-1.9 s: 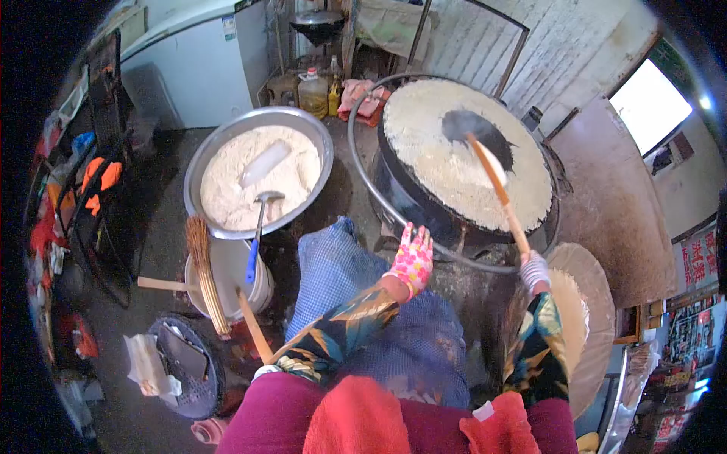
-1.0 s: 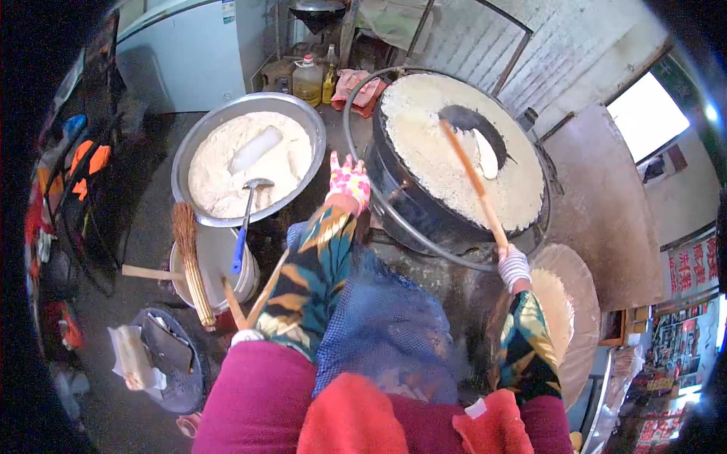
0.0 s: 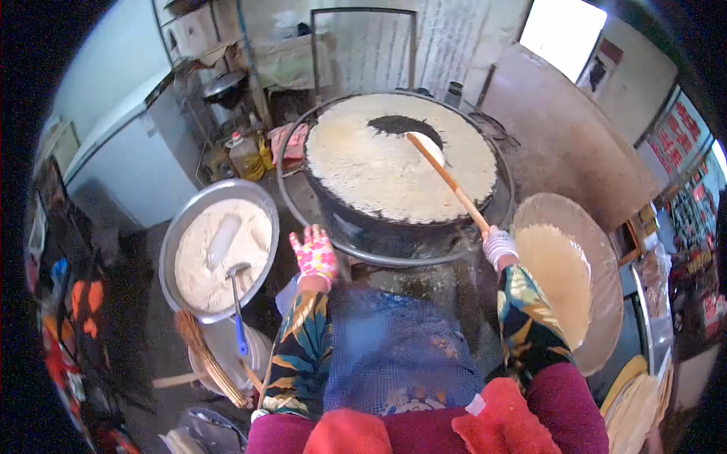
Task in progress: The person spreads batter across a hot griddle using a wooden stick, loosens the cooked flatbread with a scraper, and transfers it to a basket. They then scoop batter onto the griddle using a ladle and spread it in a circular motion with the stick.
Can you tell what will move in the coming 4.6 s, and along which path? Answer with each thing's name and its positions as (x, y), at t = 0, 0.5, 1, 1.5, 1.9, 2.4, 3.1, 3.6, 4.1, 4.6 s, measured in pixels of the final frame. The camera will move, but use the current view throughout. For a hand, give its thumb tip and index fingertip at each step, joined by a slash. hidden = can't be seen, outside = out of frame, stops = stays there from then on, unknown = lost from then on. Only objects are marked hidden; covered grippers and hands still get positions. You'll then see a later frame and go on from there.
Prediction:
flat wooden spreading stick: (448, 182) (451, 175) (459, 180) (447, 191) (461, 188) (443, 191) (460, 192) (459, 192) (462, 197) (469, 195)
round rotating griddle with metal ring: (400, 165) (416, 163) (406, 162) (406, 164) (403, 164) (402, 163) (408, 162) (407, 163) (409, 164) (403, 164)
left hand: (325, 248)/(320, 230) (378, 273)/(371, 247) (320, 249)/(309, 225) (388, 278)/(378, 250) (340, 259)/(328, 234) (390, 276)/(379, 250) (402, 279)/(393, 253) (363, 273)/(355, 246) (396, 271)/(394, 253) (323, 243)/(318, 241)
right hand: (484, 232)/(491, 235) (479, 224)/(479, 228) (490, 227)/(494, 232) (485, 239)/(490, 242) (496, 238)/(502, 239) (486, 238)/(493, 241) (493, 243)/(498, 246) (492, 243)/(499, 245) (498, 247)/(503, 249) (515, 242)/(520, 244)

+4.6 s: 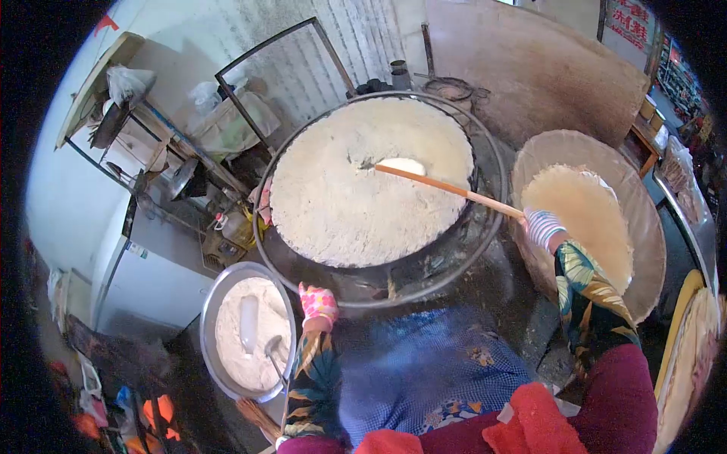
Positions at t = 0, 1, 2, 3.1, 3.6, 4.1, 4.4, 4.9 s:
flat wooden spreading stick: (452, 190) (413, 233) (398, 219) (385, 237) (414, 205) (404, 289) (397, 243) (370, 240)
metal ladle with blue handle: (279, 369) (279, 369) (286, 375) (356, 200) (278, 264) (282, 369) stops
left hand: (329, 303)/(325, 302) (301, 290)/(301, 289) (302, 397)/(289, 387) (374, 233)/(355, 213) (268, 298)/(276, 291) (295, 395)/(282, 389) (343, 351)/(316, 337) (348, 346)/(323, 330)
right hand: (521, 220)/(528, 218) (434, 282)/(435, 264) (427, 262)/(422, 250) (403, 291)/(399, 279) (445, 249)/(442, 239) (453, 320)/(443, 306) (434, 293)/(431, 281) (425, 269)/(418, 262)

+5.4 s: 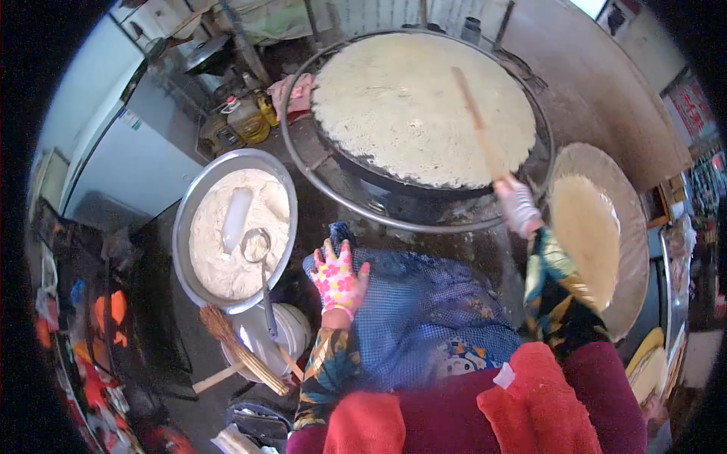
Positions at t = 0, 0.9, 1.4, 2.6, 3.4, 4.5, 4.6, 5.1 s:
flat wooden spreading stick: (479, 127) (474, 132) (444, 133) (413, 171) (412, 187) (521, 125) (496, 145) (317, 361)
left hand: (365, 267)/(344, 242) (388, 237)/(387, 217) (482, 244)/(480, 222) (388, 233)/(387, 221) (460, 273)/(466, 255) (301, 167)/(300, 168) (321, 195)/(320, 195) (409, 288)/(406, 284)
right hand: (498, 186)/(495, 175) (491, 191)/(489, 173) (495, 197)/(490, 175) (477, 231)/(470, 210) (467, 243)/(461, 220) (537, 180)/(539, 165) (518, 212)/(519, 192) (390, 373)/(387, 367)

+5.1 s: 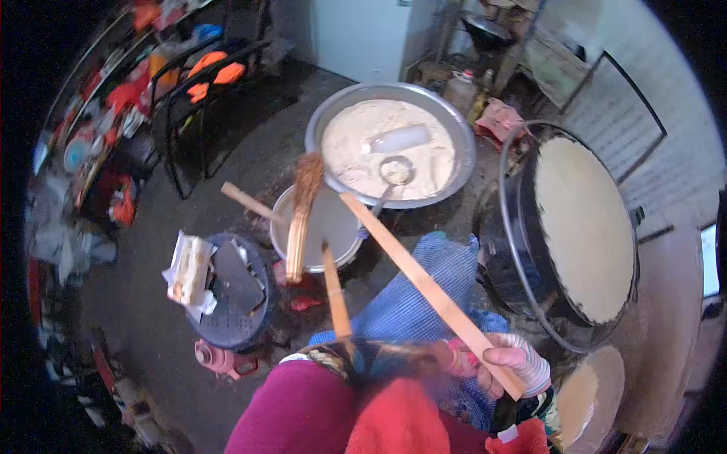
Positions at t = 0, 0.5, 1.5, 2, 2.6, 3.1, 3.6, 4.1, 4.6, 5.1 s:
flat wooden spreading stick: (429, 291) (312, 283) (312, 283) (312, 283) (312, 283) (312, 283) (312, 283) hidden hidden hidden
long darker wooden stick: (335, 295) (325, 292) (569, 339) (580, 310) (562, 267) (577, 311) (546, 242) (589, 299) (557, 228) (597, 307)
round rotating griddle with metal ring: (579, 230) (579, 230) (579, 230) (575, 238) (576, 237) (572, 239) (568, 234) (571, 239) (564, 236) (571, 235)
left hand: (484, 318)/(485, 313) (384, 320)/(387, 308) (559, 367)/(590, 339) (573, 303)/(582, 276) (546, 266)/(573, 231) (570, 305)/(587, 284) (524, 227)/(540, 195) (576, 293)/(588, 273) (539, 203)/(548, 177) (592, 300)/(598, 281)
right hand: (486, 350)/(464, 348) (318, 324)/(322, 328) (494, 422)/(515, 410) (559, 371)/(555, 356) (518, 357)/(529, 340) (540, 374)/(537, 362) (538, 314)/(536, 298) (572, 359)/(559, 347) (561, 287)/(553, 274) (580, 356)/(573, 350)

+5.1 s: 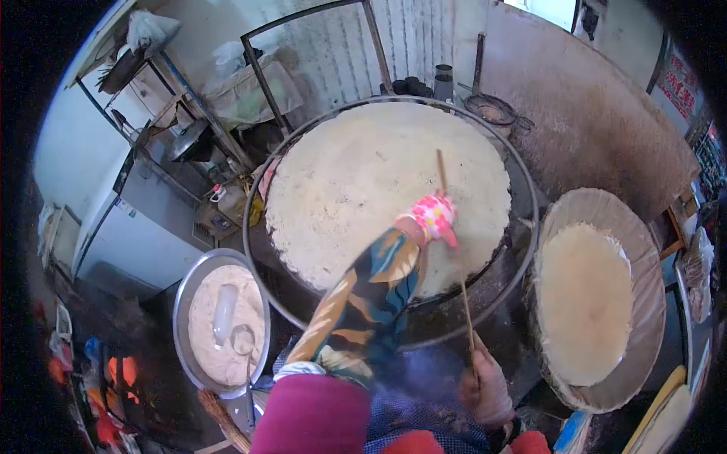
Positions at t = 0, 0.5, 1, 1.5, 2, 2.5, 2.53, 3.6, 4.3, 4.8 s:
long darker wooden stick: (459, 263) (332, 252) (445, 281) (362, 288) (494, 306) (411, 277) (402, 276) (385, 330) (390, 240) (434, 276)
left hand: (454, 251)/(446, 217) (326, 245)/(311, 220) (440, 289)/(435, 228) (357, 277)/(339, 241) (487, 308)/(491, 252) (402, 261)/(387, 228) (394, 260)/(377, 228) (375, 324)/(361, 279) (389, 231)/(379, 207) (433, 278)/(431, 227)
right hand: (479, 351)/(476, 338) (378, 322)/(370, 310) (463, 399)/(472, 376) (418, 372)/(404, 360) (497, 414)/(502, 392) (463, 355)/(449, 347) (455, 353)/(441, 343) (449, 411)/(446, 385) (422, 320)/(416, 304) (441, 390)/(453, 363)

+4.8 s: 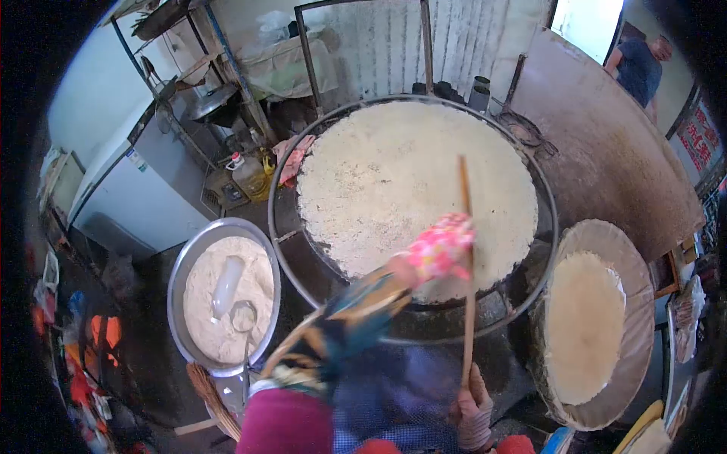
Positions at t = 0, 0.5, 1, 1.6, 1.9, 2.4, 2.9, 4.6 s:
long darker wooden stick: (469, 278) (370, 285) (512, 254) (271, 445) hidden hidden hidden hidden
blue scraper: (558, 440) (558, 440) (558, 440) (558, 440) (558, 440) (558, 440) (540, 435) (423, 306)
left hand: (466, 280)/(472, 231) (366, 286)/(354, 246) (321, 305)/(319, 307) (414, 432)/(409, 418) (368, 372)/(356, 356) (367, 358)/(358, 346) (320, 322)/(318, 316) (351, 323)/(351, 329)
right hand: (462, 388)/(473, 363) (415, 386)/(407, 372) (527, 321)/(527, 306) outside/(307, 449) outside outside (528, 452)/(538, 446) (444, 297)/(446, 298)

